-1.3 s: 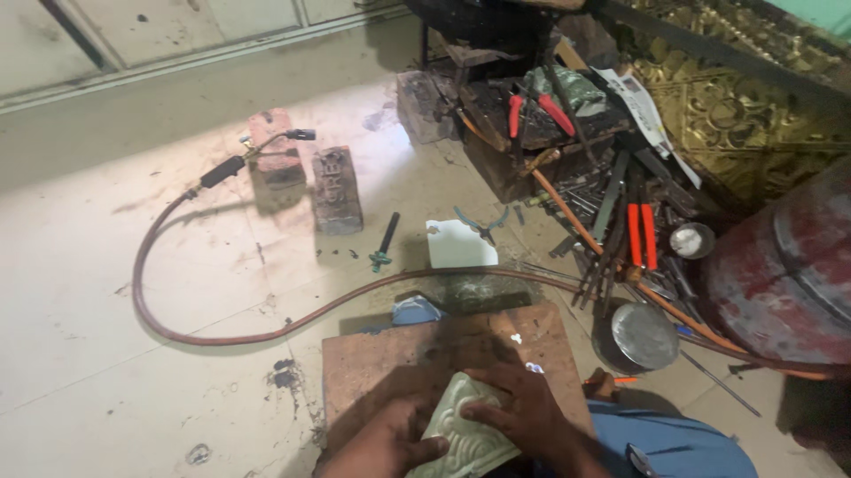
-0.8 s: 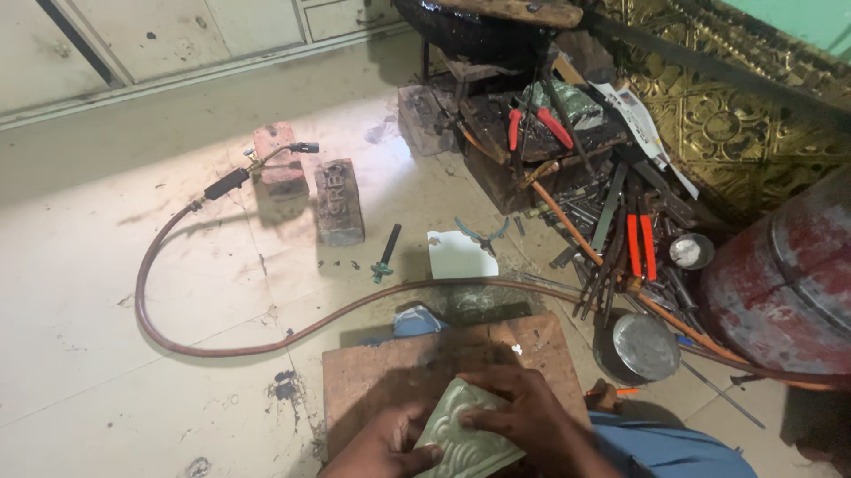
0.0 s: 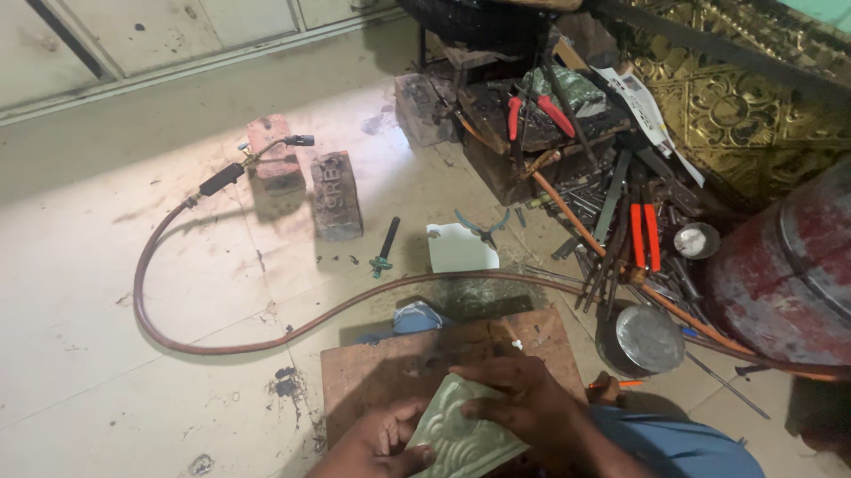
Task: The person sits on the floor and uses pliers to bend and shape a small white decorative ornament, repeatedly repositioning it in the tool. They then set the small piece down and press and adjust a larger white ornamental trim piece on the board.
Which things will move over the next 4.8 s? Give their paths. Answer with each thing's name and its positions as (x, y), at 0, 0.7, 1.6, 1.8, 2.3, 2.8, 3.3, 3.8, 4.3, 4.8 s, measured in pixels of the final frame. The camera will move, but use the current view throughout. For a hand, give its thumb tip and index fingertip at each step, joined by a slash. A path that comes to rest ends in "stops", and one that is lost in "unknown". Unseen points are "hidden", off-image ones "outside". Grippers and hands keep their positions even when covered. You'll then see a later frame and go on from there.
white embossed triangular trim piece: (461, 432) (463, 428) (454, 408) (451, 410) (456, 420) (450, 422) (449, 415) (377, 374) (403, 415) (446, 421)
small white curly ornament: (534, 378) (534, 378) (534, 378) (534, 378) (534, 378) (534, 378) (534, 378) (534, 378) (535, 388) (569, 391)
left hand: (433, 453)/(454, 413) (447, 445)/(458, 407) (440, 419)/(456, 375) (439, 420)/(453, 377) (441, 430)/(455, 381) (434, 433)/(451, 381) (432, 423)/(449, 375) (354, 401)/(361, 358) (373, 424)/(386, 393) (415, 426)/(421, 393)
right hand: (469, 413)/(456, 378) (470, 411)/(464, 368) (466, 393)/(470, 331) (456, 387)/(463, 342) (463, 381)/(470, 360) (454, 395)/(473, 363) (464, 384)/(460, 342) (594, 352)/(585, 333) (541, 402)/(542, 381) (575, 401)/(576, 389)

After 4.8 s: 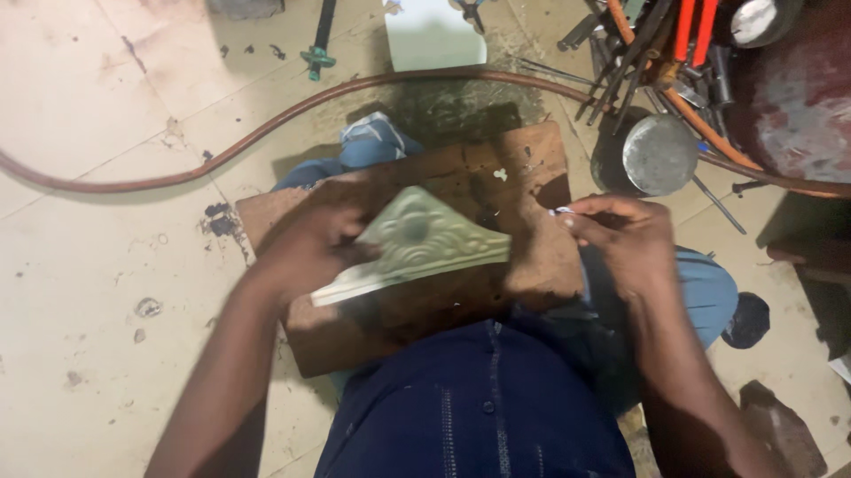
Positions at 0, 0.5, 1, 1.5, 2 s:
white embossed triangular trim piece: (415, 246) (456, 247) (462, 246) stops
small white curly ornament: (560, 211) (470, 231) stops
left hand: (379, 253)/(385, 217) (433, 244)/(424, 220) (432, 241)/(438, 222) (465, 238)/(465, 227) (465, 242)/(459, 234)
right hand: (561, 220)/(564, 207) (477, 238)/(484, 231) (487, 240)/(499, 228) (487, 249)/(483, 232) (488, 251)/(481, 231)

